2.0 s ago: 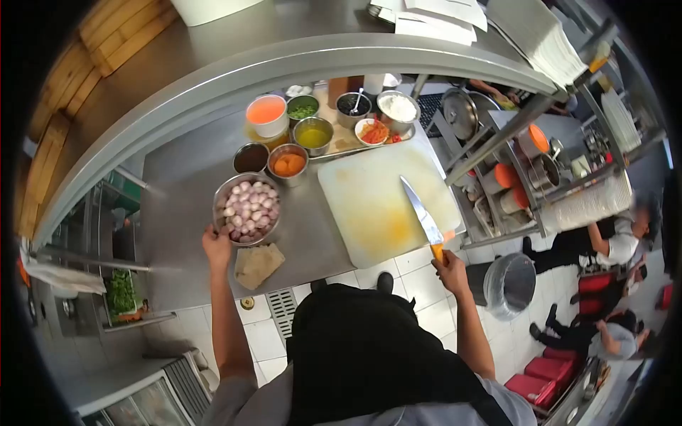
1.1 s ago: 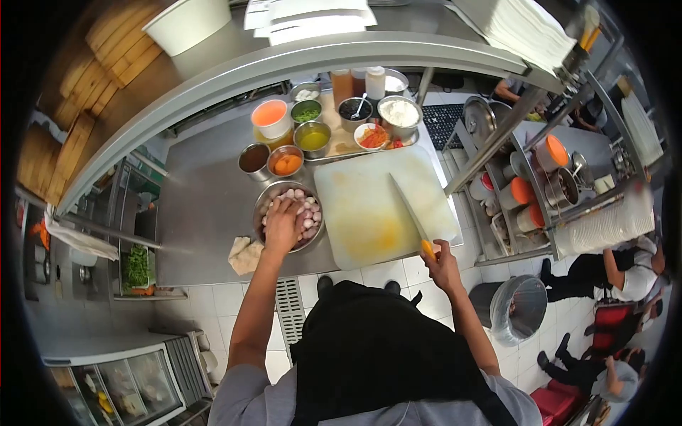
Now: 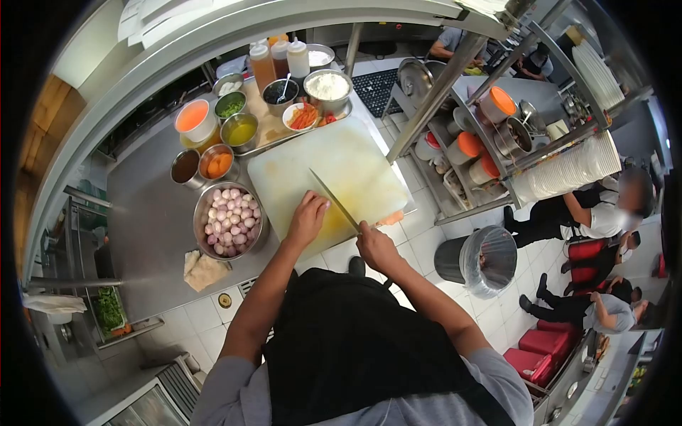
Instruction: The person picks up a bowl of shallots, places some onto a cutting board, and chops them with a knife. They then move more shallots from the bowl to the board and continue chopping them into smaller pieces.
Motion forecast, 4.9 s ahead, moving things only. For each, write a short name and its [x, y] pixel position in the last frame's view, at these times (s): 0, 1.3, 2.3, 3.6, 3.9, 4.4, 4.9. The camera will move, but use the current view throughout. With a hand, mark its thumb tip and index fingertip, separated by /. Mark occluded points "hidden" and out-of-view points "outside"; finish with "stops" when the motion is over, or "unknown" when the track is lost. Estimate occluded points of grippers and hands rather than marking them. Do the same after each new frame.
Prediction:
chef's knife with orange handle: [343, 209] [344, 214] [346, 221] [350, 221] [349, 221] [350, 225] [345, 221]
right hand: [360, 237]/[365, 231] [367, 245]/[368, 236] [366, 249]/[366, 239] [370, 255]/[371, 244] [369, 253]/[372, 247] [371, 256]/[375, 251] [366, 253]/[369, 247]

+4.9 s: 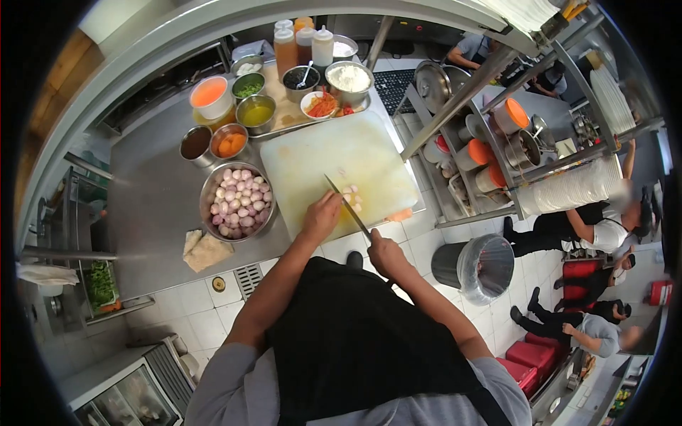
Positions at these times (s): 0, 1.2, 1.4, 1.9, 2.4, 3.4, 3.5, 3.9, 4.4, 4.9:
chef's knife with orange handle: [354, 214] [364, 170] [364, 170] [364, 170] [364, 170] [364, 170] [364, 170] [364, 170] [368, 173] [369, 212]
handful of peeled shallots: hidden [229, 193] [223, 197] [220, 199] [224, 201] [303, 176] [304, 175] [310, 178] [304, 171] [299, 171]
left hand: [338, 204]/[340, 199] [241, 226]/[223, 178] [233, 221]/[215, 175] [231, 217]/[221, 174] [232, 213]/[222, 180] [301, 192]/[303, 160] [301, 194]/[302, 162] [316, 201]/[300, 162] [349, 195]/[346, 168] [323, 185]/[322, 180]
right hand: [372, 248]/[376, 241] [244, 220]/[231, 180] [247, 219]/[226, 181] [230, 220]/[219, 182] [211, 195]/[219, 185] [301, 190]/[304, 167] [303, 191]/[306, 166] [345, 174]/[345, 156] [383, 196]/[386, 178] [400, 239]/[394, 233]

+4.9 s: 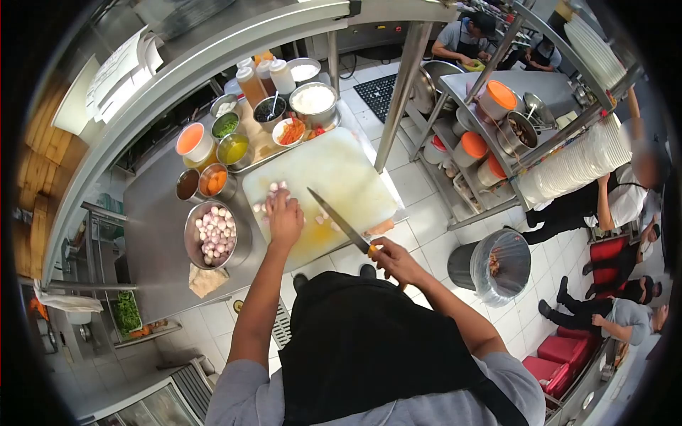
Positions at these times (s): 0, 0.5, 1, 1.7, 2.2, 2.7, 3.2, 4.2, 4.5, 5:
chef's knife with orange handle: [347, 229] [349, 222] stops
peeled shallot: hidden [302, 220] [313, 219] [328, 208] [329, 209] [328, 211] [328, 210] stops
left hand: [299, 208]/[297, 204] [296, 207]/[294, 202] [310, 226]/[314, 213] [329, 213]/[327, 206] stops
right hand: [374, 253]/[371, 247] [373, 242]/[371, 238] [368, 242]/[366, 238] [376, 245]/[379, 234] [374, 240]/[377, 231] [372, 247]/[373, 236] [374, 248]/[375, 237] [374, 243]/[375, 234] [378, 245]/[379, 234] [380, 245]/[381, 236]

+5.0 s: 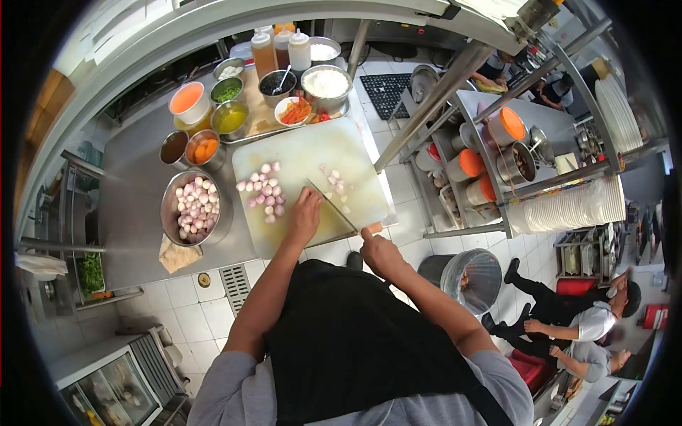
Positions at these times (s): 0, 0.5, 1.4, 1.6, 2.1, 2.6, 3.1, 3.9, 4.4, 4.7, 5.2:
peeled shallot: hidden hidden hidden hidden hidden hidden hidden [308, 204] [320, 195] stops
left hand: [319, 200]/[320, 198] [318, 201]/[320, 199] [318, 200]/[319, 199] [318, 199]/[319, 198] [316, 201]/[317, 198] [307, 201]/[307, 193] [305, 203]/[306, 197] [308, 207]/[309, 199] [319, 198]/[320, 192] stops

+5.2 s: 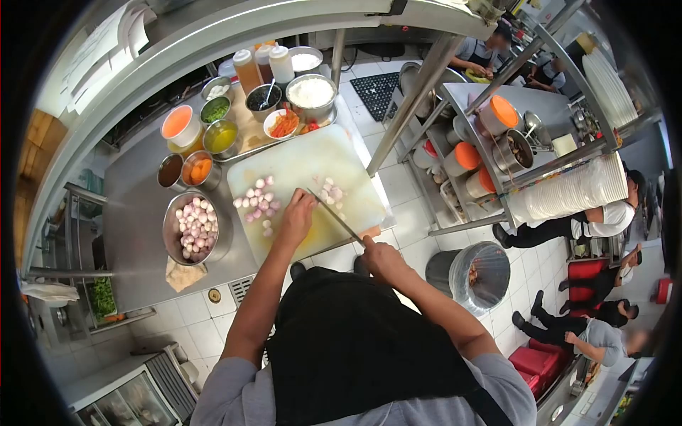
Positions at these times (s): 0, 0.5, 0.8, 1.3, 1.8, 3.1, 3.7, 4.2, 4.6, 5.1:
left hand: [311, 204]/[313, 202] [311, 203]/[311, 202] [311, 204]/[311, 202] [310, 206]/[310, 201] [312, 203]/[312, 202] [310, 206]/[310, 203] [308, 206]/[309, 203] [310, 206]/[312, 201] [279, 232]/[280, 221] [311, 217]/[311, 211]

